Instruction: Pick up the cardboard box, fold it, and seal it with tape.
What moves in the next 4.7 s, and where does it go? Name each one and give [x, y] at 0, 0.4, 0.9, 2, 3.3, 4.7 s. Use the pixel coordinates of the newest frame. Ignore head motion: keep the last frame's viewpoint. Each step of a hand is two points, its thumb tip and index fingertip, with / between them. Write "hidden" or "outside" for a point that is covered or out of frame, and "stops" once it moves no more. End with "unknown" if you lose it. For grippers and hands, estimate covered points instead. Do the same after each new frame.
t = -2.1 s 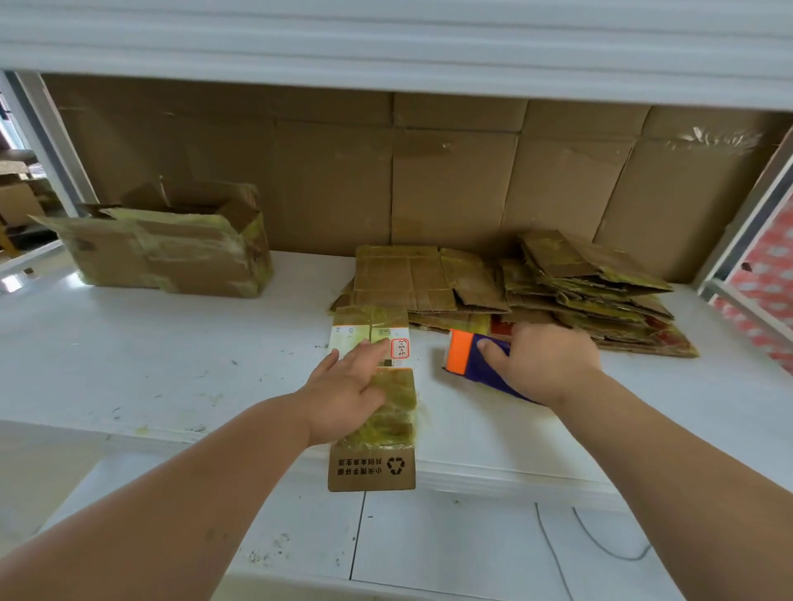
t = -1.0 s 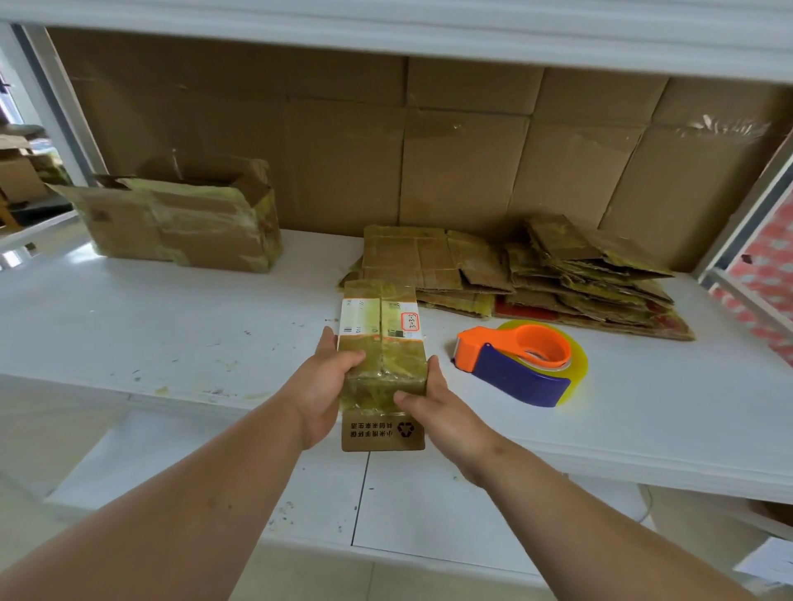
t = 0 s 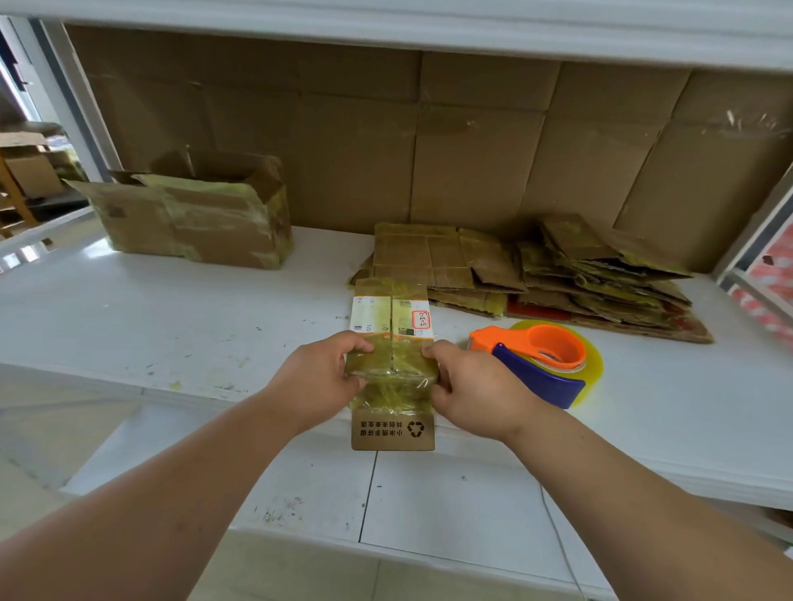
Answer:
small narrow taped cardboard box: [393, 359] [393, 358] [393, 360] [393, 359] [355, 341] [413, 344]
left hand: [363, 375]/[373, 345] [384, 376]/[377, 347] [352, 382]/[372, 344] [364, 379]/[371, 337] [301, 362]/[321, 296] [412, 367]/[402, 306]
right hand: [429, 382]/[420, 352] [399, 373]/[420, 350] [436, 376]/[422, 341] [418, 386]/[421, 363] [431, 338]/[418, 323] [428, 358]/[440, 345]

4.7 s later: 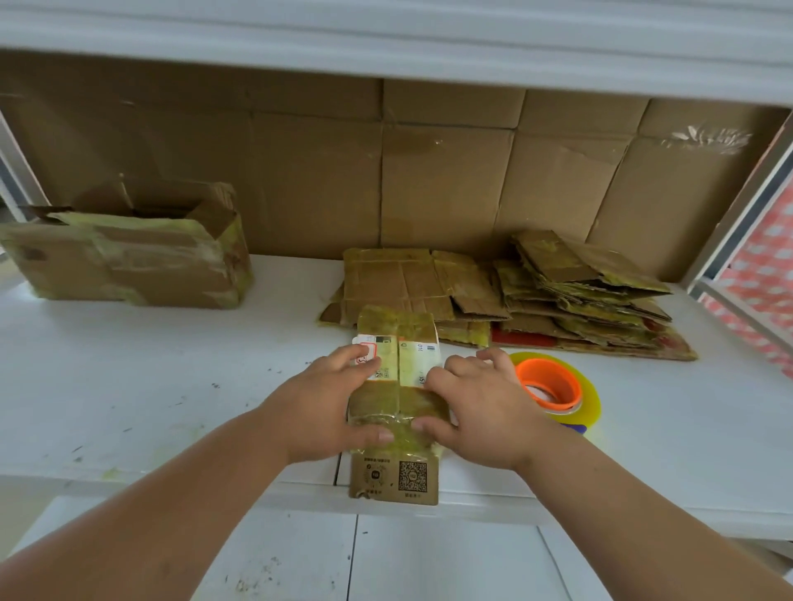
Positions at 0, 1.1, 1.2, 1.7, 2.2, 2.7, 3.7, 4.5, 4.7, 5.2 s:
orange and blue tape dispenser: [545, 393] [520, 375] [514, 384] [514, 410] [520, 429] [515, 424] [568, 414] [545, 413] stops
left hand: [398, 428]/[381, 352] [447, 350]/[445, 327] [453, 327]/[454, 313] [466, 370]/[461, 375] [447, 373]/[454, 388] [415, 368]/[418, 378] [320, 380]/[317, 387] [347, 413]/[348, 424] [348, 415]/[343, 431] [405, 362]/[401, 317]
right hand: [416, 420]/[426, 394] [517, 398]/[535, 382] [511, 412]/[526, 386] [519, 446]/[520, 406] [538, 438]/[530, 416] [509, 437]/[514, 398] [535, 374]/[555, 400] [489, 381]/[541, 397] [480, 383]/[530, 396] [482, 385]/[531, 394]

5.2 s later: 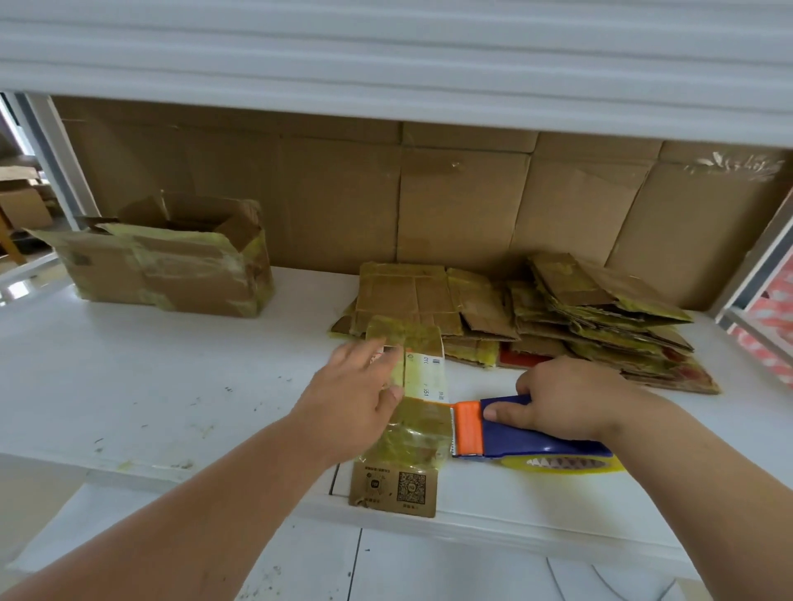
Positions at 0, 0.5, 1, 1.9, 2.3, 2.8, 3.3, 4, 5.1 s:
orange and blue tape dispenser: [535, 436] [562, 439] [577, 436] [530, 453] [537, 464] [537, 417] [554, 420] stops
left hand: [403, 377]/[403, 333] [430, 421]/[430, 370] [429, 418]/[425, 374] [424, 419]/[424, 372] [427, 420]/[425, 369] [420, 420]/[416, 364] [417, 433]/[414, 394] [339, 392]/[348, 359] [359, 448]/[355, 413]
right hand: [478, 404]/[529, 417] [513, 421]/[552, 425] [529, 420]/[572, 425] [464, 415]/[516, 413] [476, 414]/[518, 415] [512, 434]/[535, 418] [453, 436]/[444, 442] [475, 440]/[452, 440] [443, 450]/[437, 428]

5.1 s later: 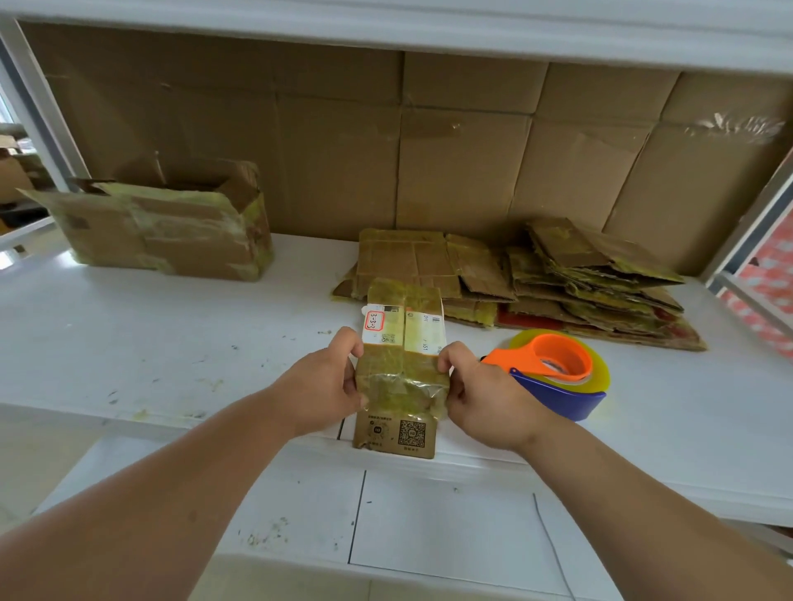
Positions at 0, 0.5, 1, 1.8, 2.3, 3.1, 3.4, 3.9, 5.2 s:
small narrow taped cardboard box: [401, 362] [400, 362] [400, 361] [399, 352] [289, 329] [253, 282] [249, 294] [276, 285] [286, 213]
left hand: [365, 396]/[361, 363] [375, 374]/[360, 360] [388, 378]/[380, 338] [362, 370]/[363, 364] [261, 315]/[259, 294] [195, 284]/[197, 272] [241, 284]/[220, 275] [259, 298]/[252, 276] [311, 296]/[310, 303]
right hand: [445, 397]/[439, 376] [426, 388]/[438, 372] [415, 383]/[438, 371] [430, 375]/[426, 342] [349, 335]/[345, 297] [297, 298]/[312, 296] [281, 313]/[297, 330] [287, 335]/[304, 292] [409, 303]/[409, 270]

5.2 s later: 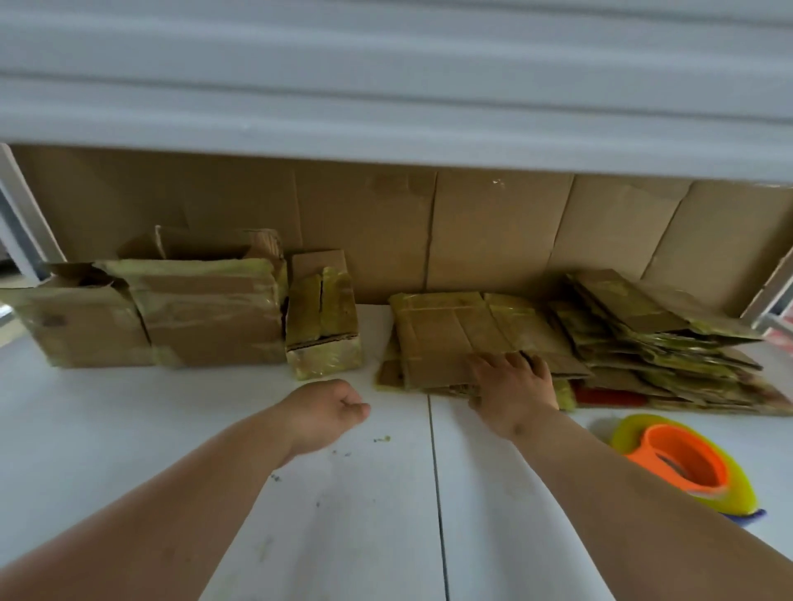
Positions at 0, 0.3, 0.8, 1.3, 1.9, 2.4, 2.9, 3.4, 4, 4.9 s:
cardboard box with white shipping label: [480, 338] [483, 338] [485, 305] [499, 267] [454, 442] [502, 474] [523, 485] [502, 475] [496, 470] [478, 469]
left hand: [370, 402]/[365, 407] [405, 400]/[398, 391] [442, 385]/[405, 319] [439, 375]/[378, 320] [341, 452]/[346, 422] [355, 466]/[315, 416] [396, 386]/[376, 355] [439, 408]/[426, 321] [446, 442]/[416, 382] [417, 432]/[392, 330]
right hand: [476, 390]/[467, 348] [482, 387]/[473, 349] [523, 325]/[505, 328] [603, 296]/[579, 293] [617, 441]/[622, 342] [698, 437]/[714, 386] [755, 466]/[703, 386] [729, 373]/[598, 398] [629, 408]/[569, 398] [556, 417]/[567, 313]

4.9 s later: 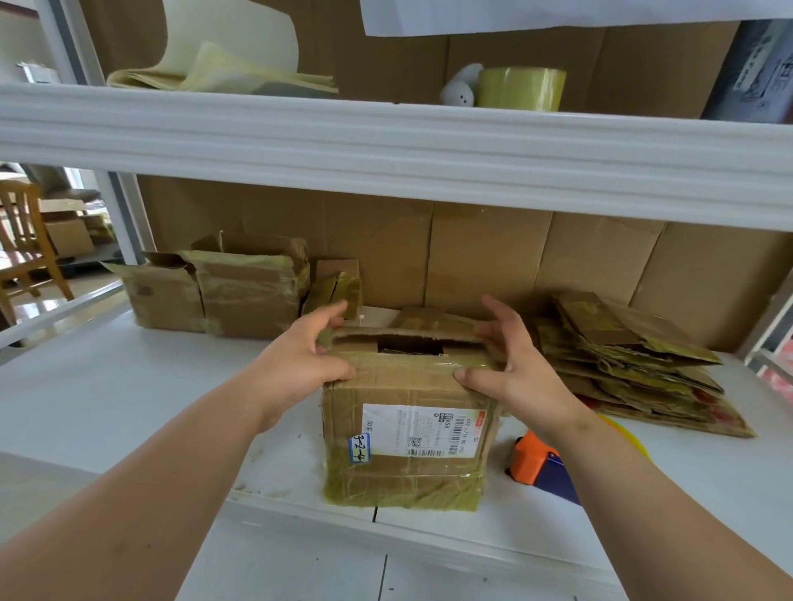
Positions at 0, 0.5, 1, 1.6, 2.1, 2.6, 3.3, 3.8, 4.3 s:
cardboard box with white shipping label: [410, 415] [406, 416] [407, 419] [406, 417] [406, 415] [415, 414] [416, 426] [419, 431] [424, 433]
left hand: [355, 368]/[352, 302] [351, 363]/[358, 332] [370, 394]/[372, 337] [346, 361]/[342, 330] [359, 360]/[346, 328] [358, 363]/[349, 331] [359, 370]/[353, 338] [395, 395]/[392, 347] [426, 409]/[414, 358]
right hand: [455, 370]/[475, 300] [459, 371]/[455, 344] [467, 373]/[452, 352] [461, 377]/[461, 333] [453, 398]/[469, 348] [451, 385]/[469, 337] [449, 387]/[465, 356] [451, 392]/[455, 360] [456, 396]/[443, 371]

